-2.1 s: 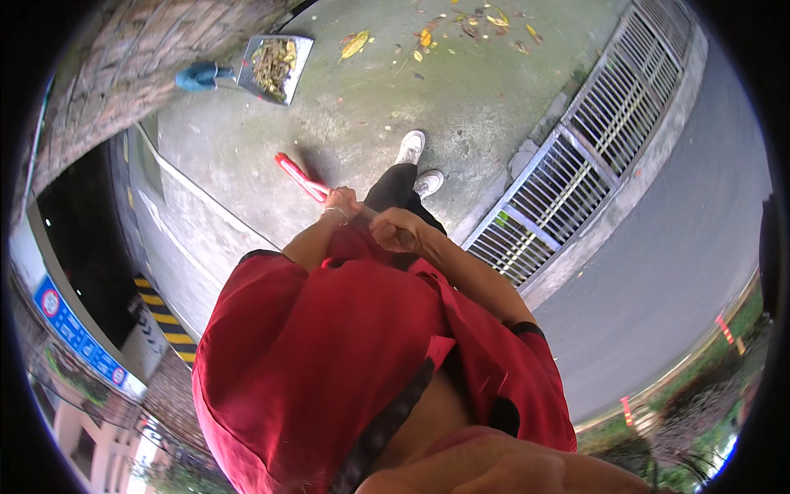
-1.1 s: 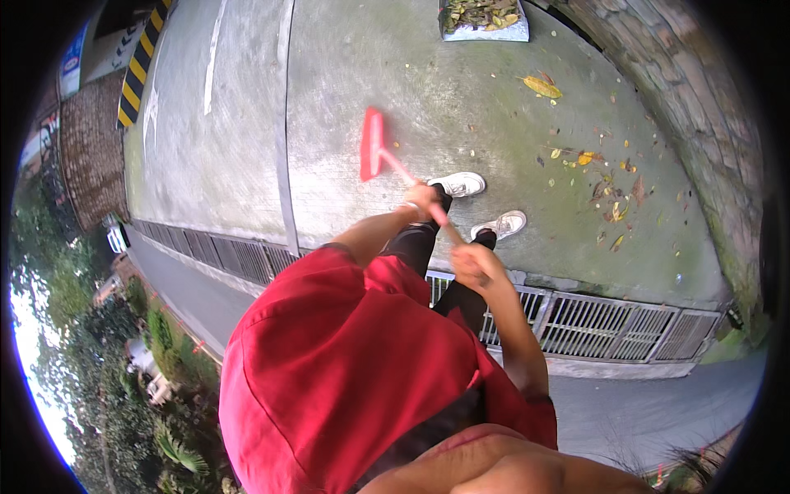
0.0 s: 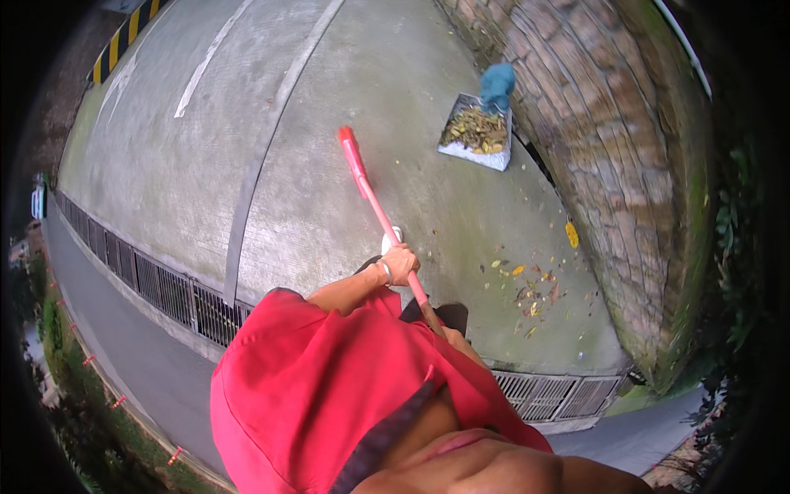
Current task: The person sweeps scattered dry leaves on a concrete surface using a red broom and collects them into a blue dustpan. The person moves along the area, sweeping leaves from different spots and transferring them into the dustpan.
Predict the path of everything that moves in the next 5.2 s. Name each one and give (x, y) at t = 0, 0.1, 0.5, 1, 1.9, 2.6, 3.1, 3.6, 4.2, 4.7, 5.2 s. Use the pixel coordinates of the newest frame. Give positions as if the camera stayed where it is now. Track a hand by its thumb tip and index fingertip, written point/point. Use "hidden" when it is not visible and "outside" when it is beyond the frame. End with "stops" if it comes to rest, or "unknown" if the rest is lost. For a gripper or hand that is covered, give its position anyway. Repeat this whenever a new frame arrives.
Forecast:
red broom: (375, 205) (360, 187) (297, 160) (345, 36) (345, 7) (348, 43) (347, 32) (329, 12) outside (398, 10) (402, 1)
left hand: (408, 278)/(405, 273) (401, 258)/(399, 253) (358, 182)/(353, 182) (394, 68)/(391, 64) (355, 46)/(354, 42) (354, 81)/(353, 80) (354, 67)/(352, 67) (333, 46)/(333, 44) (349, 15)/(348, 13) (348, 34)/(352, 32) (359, 23)/(362, 22)
right hand: (424, 332)/(424, 337) (421, 315)/(422, 321) (381, 185)/(381, 187) (382, 52)/(386, 50) (344, 30)/(348, 30) (344, 84)/(347, 90) (343, 80)/(347, 78) (333, 34)/(336, 34) outside/(356, 0) (327, 5)/(324, 5) (327, 3)/(327, 5)

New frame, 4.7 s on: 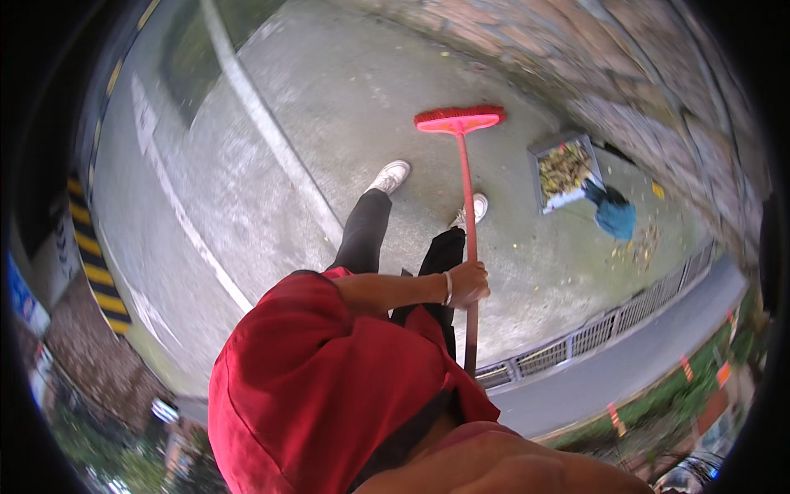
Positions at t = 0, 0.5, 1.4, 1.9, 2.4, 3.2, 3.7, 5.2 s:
red broom: (467, 185) (440, 145) (464, 169) (483, 215) (485, 244) (487, 264) (494, 338) (536, 314)
left hand: (467, 294)/(469, 290) (418, 216)/(422, 214) (429, 252)/(430, 249) (436, 301)/(436, 299) (431, 314)/(431, 312) (433, 300)/(433, 297) (447, 370)/(445, 368) (476, 358)/(479, 354)
right hand: (467, 354)/(467, 358) (414, 297)/(414, 295) (417, 339)/(413, 334) (417, 363)/(413, 360) (409, 376)/(406, 371) (435, 374)/(433, 373) (434, 428)/(432, 425) (494, 387)/(489, 385)

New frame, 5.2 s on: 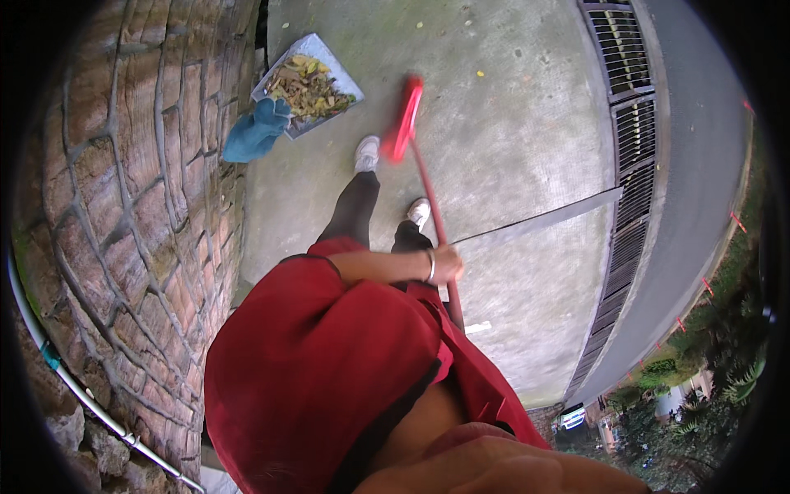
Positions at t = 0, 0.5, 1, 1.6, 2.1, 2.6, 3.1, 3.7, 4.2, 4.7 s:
red broom: (423, 177) (431, 176) (461, 113) (496, 166) outside (508, 22) (580, 10) outside outside outside
blue long-handled dustpan with leaves: (306, 86) (306, 86) (306, 86) (310, 86) (306, 98) (307, 99) (308, 63) (319, 56) (359, 74) (358, 101)
left hand: (448, 277)/(445, 272) (442, 286)/(443, 283) (467, 253)/(466, 252) (270, 142)/(257, 124) (252, 147)/(243, 143) (252, 151)/(240, 154) (253, 109)/(242, 111) (266, 107)/(252, 111) (328, 128)/(317, 135) (378, 163)/(371, 177)
right hand: (438, 314)/(440, 312) (439, 338)/(439, 335) (462, 284)/(464, 286) (504, 222)/(514, 231) (584, 116)/(588, 112) (542, 82)/(560, 89) (597, 106)/(604, 103) (616, 19)/(618, 18) (620, 7)/(633, 9) unknown

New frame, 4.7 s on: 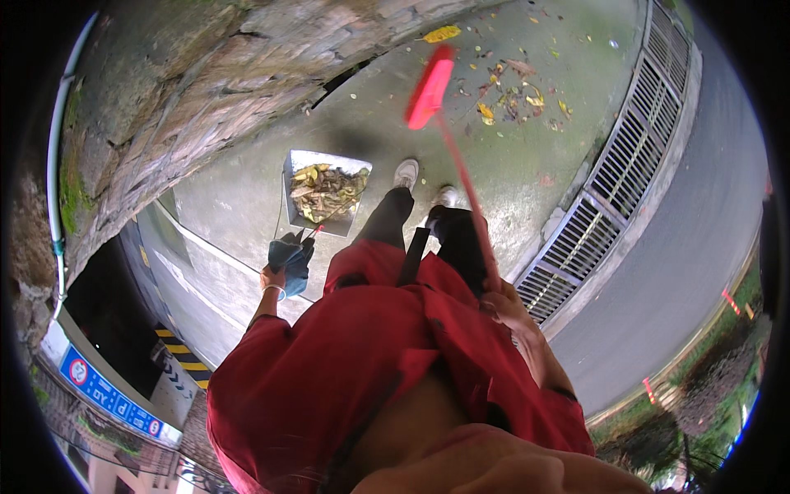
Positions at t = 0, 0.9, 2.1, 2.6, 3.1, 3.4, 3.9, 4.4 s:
red broom: (457, 161) (541, 94) (668, 76) (662, 85) (645, 30) (640, 71) (608, 70) (605, 78)
blue long-handled dustpan with leaves: (325, 193) (334, 170) (431, 118) (464, 132) (481, 127) (488, 130) (473, 146) (464, 177)
large yellow leaf: (441, 33) (441, 33) (441, 33) (441, 33) (441, 33) (441, 33) (550, 45) (553, 57)
left hand: (284, 265)/(276, 264) (283, 247)/(276, 248) (384, 203)/(373, 199) (415, 213)/(402, 211) (455, 240)/(446, 237) (463, 222)/(453, 225) (460, 240)/(452, 237) (463, 265)/(458, 264)
right hand: (485, 294)/(490, 292) (562, 178)/(572, 182) (671, 114)/(671, 115) (697, 165)/(695, 164) (647, 57)/(648, 56) (677, 133)/(674, 128) (655, 126)/(650, 116) (651, 122)/(645, 112)

